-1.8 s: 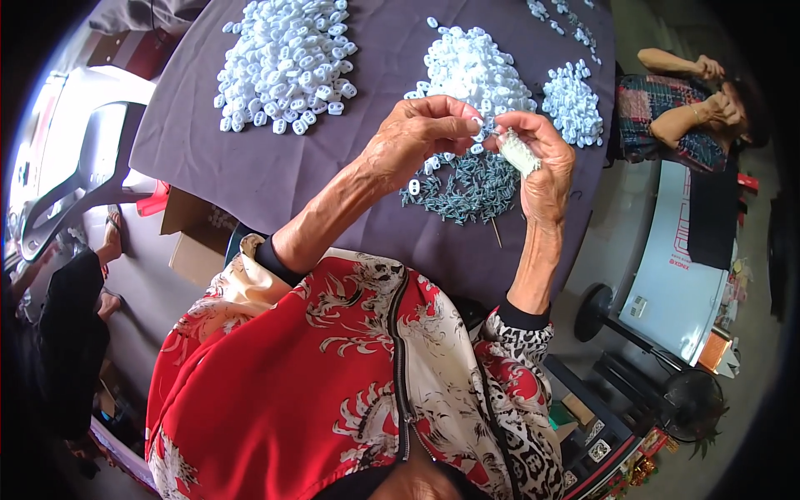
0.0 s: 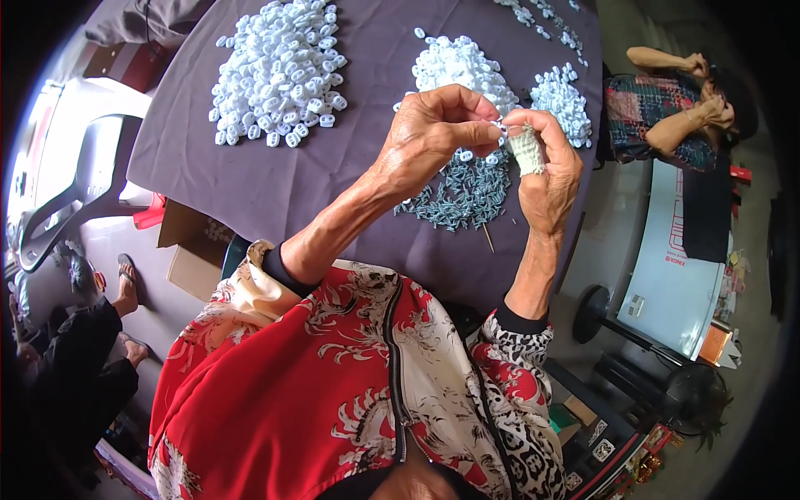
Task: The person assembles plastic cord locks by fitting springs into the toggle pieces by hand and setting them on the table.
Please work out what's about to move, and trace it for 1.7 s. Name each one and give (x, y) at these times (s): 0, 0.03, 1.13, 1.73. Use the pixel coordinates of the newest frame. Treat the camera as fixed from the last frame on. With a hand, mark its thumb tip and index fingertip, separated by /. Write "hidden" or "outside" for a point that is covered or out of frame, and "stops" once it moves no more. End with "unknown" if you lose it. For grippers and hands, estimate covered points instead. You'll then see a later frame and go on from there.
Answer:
white plastic cord lock piece: (499, 126) (499, 126) (530, 113) (528, 121)
left hand: (497, 131)/(494, 117) (497, 130)/(494, 117) (525, 106)/(532, 111) (528, 122)/(531, 126)
right hand: (517, 131)/(510, 122) (518, 131)/(510, 122) (566, 125)/(555, 107) (556, 130)/(549, 114)

